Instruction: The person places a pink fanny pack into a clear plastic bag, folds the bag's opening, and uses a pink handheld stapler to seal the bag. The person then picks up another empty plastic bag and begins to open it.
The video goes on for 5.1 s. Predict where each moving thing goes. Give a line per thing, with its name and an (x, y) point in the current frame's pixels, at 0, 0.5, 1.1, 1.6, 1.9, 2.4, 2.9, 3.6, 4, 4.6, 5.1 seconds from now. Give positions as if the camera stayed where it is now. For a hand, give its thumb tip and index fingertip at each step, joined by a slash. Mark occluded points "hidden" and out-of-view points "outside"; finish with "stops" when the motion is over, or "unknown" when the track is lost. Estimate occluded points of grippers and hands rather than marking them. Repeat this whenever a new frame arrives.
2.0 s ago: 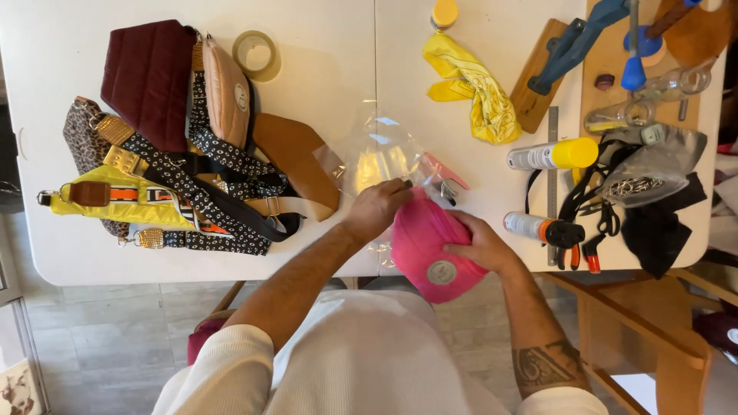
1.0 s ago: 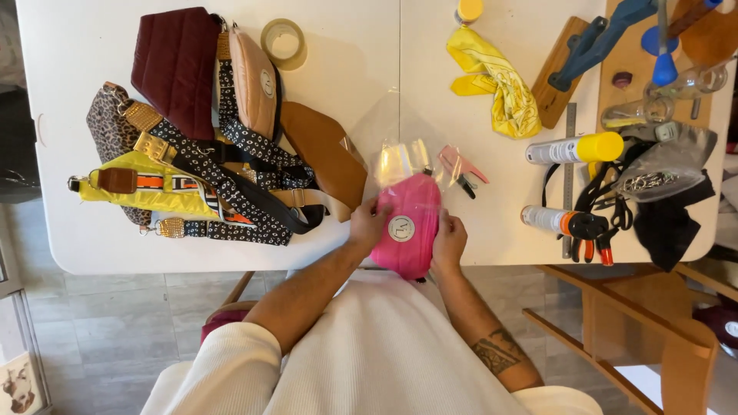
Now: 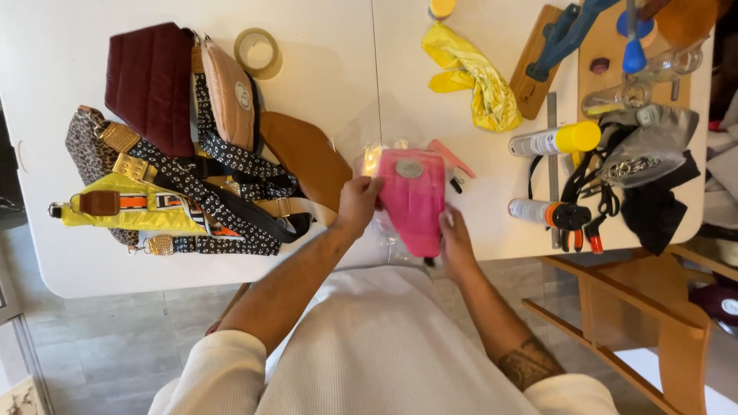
pink fanny pack: (412, 198) (405, 195) (408, 189) (409, 193) (410, 191) (410, 189) (420, 180) (421, 174) (412, 162) (389, 195) (382, 197)
clear plastic bag: (409, 190) (405, 186) (408, 182) (409, 188) (410, 186) (410, 183) (420, 180) (421, 178) (413, 167) (390, 197) (385, 193)
left hand: (381, 182)/(382, 198) (389, 202)/(384, 185) (389, 232)/(393, 229) (402, 251)/(404, 245) (408, 238)/(404, 253) (404, 233)/(405, 236) (406, 205)/(400, 202) (387, 188)/(386, 185) (389, 169)/(369, 170) (373, 229)/(361, 229) (376, 219)/(369, 224)
right hand: (442, 215)/(442, 209) (411, 226)/(411, 229) (415, 223)/(422, 227) (419, 216)/(425, 225) (412, 222)/(415, 230) (421, 218)/(418, 218) (403, 225)/(401, 242) (445, 198)/(437, 213) (453, 188)/(446, 205) (409, 237)/(408, 214) (414, 222)/(415, 212)

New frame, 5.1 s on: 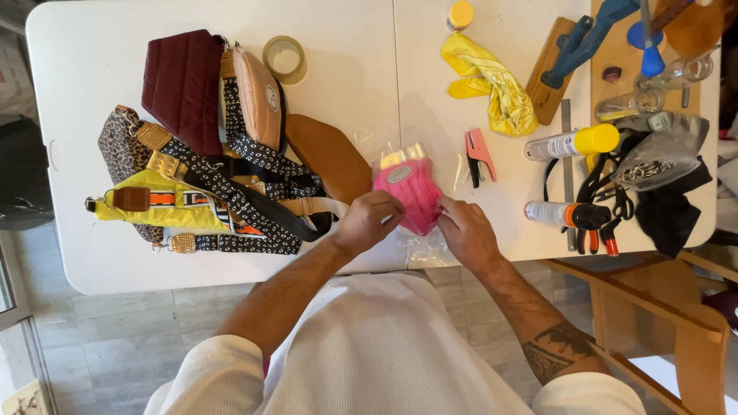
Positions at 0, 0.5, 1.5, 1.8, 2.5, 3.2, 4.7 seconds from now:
pink fanny pack: (408, 194) (414, 186) (413, 216) (422, 214) (404, 187) (411, 181) (425, 183)
clear plastic bag: (412, 190) (415, 189) (416, 217) (424, 216) (406, 187) (412, 182) (424, 185)
left hand: (404, 214)/(397, 219) (396, 196)/(401, 197) (394, 206)/(417, 192) (411, 197)/(411, 194) (390, 229)/(386, 236) (388, 224)/(389, 225) (403, 215)/(379, 212)
right hand: (439, 219)/(439, 209) (432, 231)/(438, 213) (429, 210)/(430, 207) (439, 201)/(444, 184) (412, 229)/(409, 232) (431, 227)/(434, 226) (432, 227)/(441, 232)

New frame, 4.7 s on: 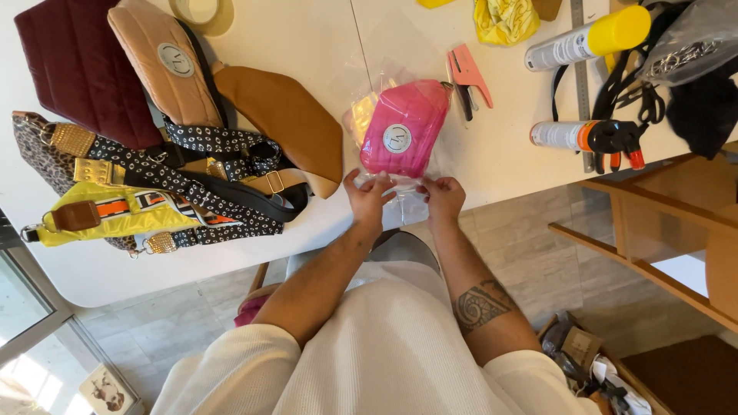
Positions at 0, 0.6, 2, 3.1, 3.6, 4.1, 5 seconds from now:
pink fanny pack: (404, 128) (393, 110) (408, 116) (425, 129) (432, 135) (430, 132) (441, 140)
clear plastic bag: (404, 130) (395, 109) (411, 122) (426, 134) (434, 138) (430, 136) (443, 144)
pink handheld stapler: (467, 77) (468, 78) (473, 203) (494, 213) (495, 187) (492, 172) (502, 182)
left hand: (384, 172)/(358, 171) (373, 155)/(372, 151) (409, 181)/(398, 168) (447, 186)/(436, 180) (423, 192)/(431, 185) (447, 177)/(427, 174) (467, 190)/(446, 178)
right hand: (422, 178)/(432, 182) (482, 102)/(492, 96) (449, 206)/(455, 192) (478, 225)/(480, 206) (472, 189)/(484, 191) (463, 187)/(478, 178) (477, 196)/(488, 184)

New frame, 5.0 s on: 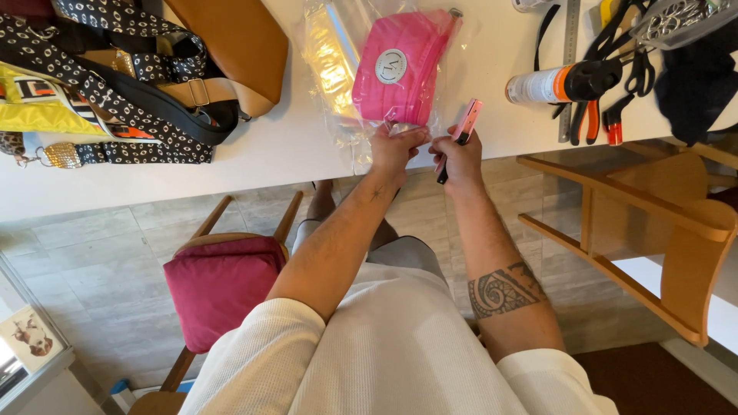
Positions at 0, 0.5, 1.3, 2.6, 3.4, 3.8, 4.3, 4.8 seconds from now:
pink fanny pack: (400, 68) (404, 68) (408, 71) (406, 60) (408, 64) (410, 68) (410, 69) (414, 74)
clear plastic bag: (401, 73) (405, 71) (410, 74) (407, 66) (409, 70) (410, 73) (410, 75) (415, 79)
pink handheld stapler: (464, 129) (462, 123) (465, 158) (426, 180) (421, 173) (423, 169) (421, 170) (432, 169)
right hand: (434, 144)/(449, 131) (434, 137)/(448, 126) (440, 173)/(445, 150) (410, 195)/(445, 171) (397, 194)/(433, 170) (399, 191)/(427, 174) (406, 190)/(420, 179) (419, 196)/(422, 188)

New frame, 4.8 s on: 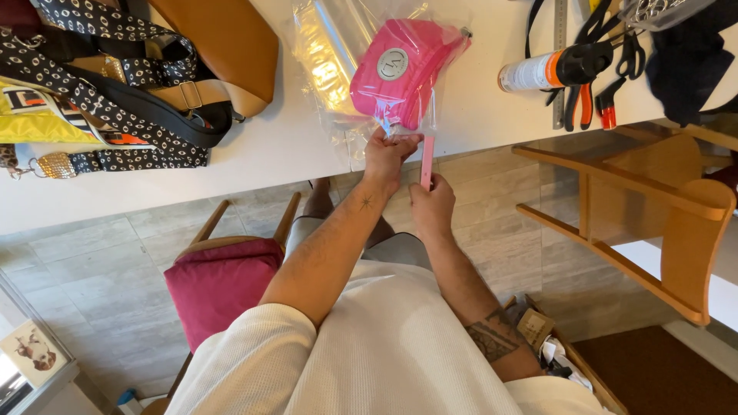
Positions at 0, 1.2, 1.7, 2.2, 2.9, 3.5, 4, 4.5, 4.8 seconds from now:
pink handheld stapler: (427, 163) (415, 191) (406, 194) (407, 191) (403, 197) (487, 116) (504, 97) (368, 189) (356, 170)
left hand: (418, 140)/(401, 127) (391, 146)/(377, 132) (400, 132)/(396, 137) (405, 143)/(401, 143) (362, 132)/(354, 127) (355, 136)/(344, 115) (359, 133)/(354, 119) (353, 141)/(348, 127) (351, 137)/(346, 124)
right hand: (415, 190)/(417, 182) (398, 210)/(408, 202) (388, 208)/(402, 209) (390, 205)/(402, 207) (389, 209)/(399, 207) (450, 127)/(467, 120) (469, 114)/(484, 107) (359, 202)/(369, 199) (339, 184)/(356, 180)

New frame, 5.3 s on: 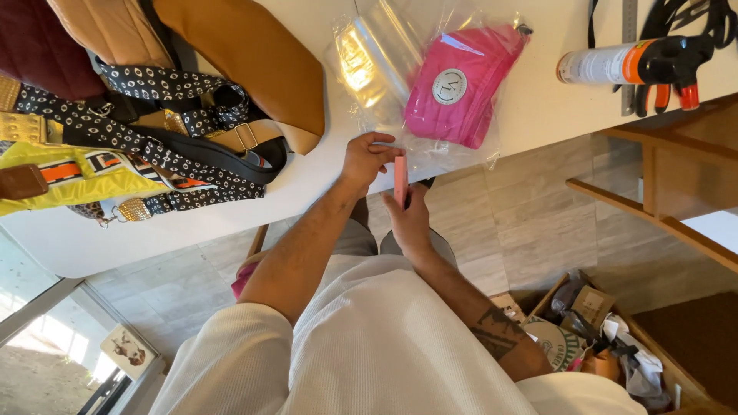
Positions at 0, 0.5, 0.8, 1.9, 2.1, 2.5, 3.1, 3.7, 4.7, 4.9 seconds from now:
pink fanny pack: (460, 85) (457, 86) (448, 95) (317, 104) (309, 130) (324, 176) (310, 203) (280, 154) (271, 158) (273, 137)
clear plastic bag: (459, 92) (455, 94) (448, 101) (323, 98) (313, 124) (328, 169) (320, 187) (292, 143) (282, 145) (288, 127)
pink handheld stapler: (400, 181) (397, 177) (419, 209) (343, 179) (348, 185) (353, 190) (411, 290) (336, 332) (333, 243) (356, 221)
left hand: (399, 153)/(393, 141) (392, 155)/(390, 142) (399, 143)/(399, 134) (303, 128)/(312, 107) (288, 164)/(293, 124) (307, 162)/(299, 158) (250, 160)/(229, 157) (82, 159)/(109, 156) (141, 143)/(140, 147) (120, 146)/(130, 147)
right hand: (384, 193)/(402, 189) (381, 190)/(390, 193) (404, 228)/(416, 198) (368, 201)/(335, 152) (370, 206)/(334, 159) (374, 222)/(333, 174) (422, 321)/(356, 253) (381, 327)/(262, 305) (372, 272)/(305, 206) (390, 245)/(317, 175)

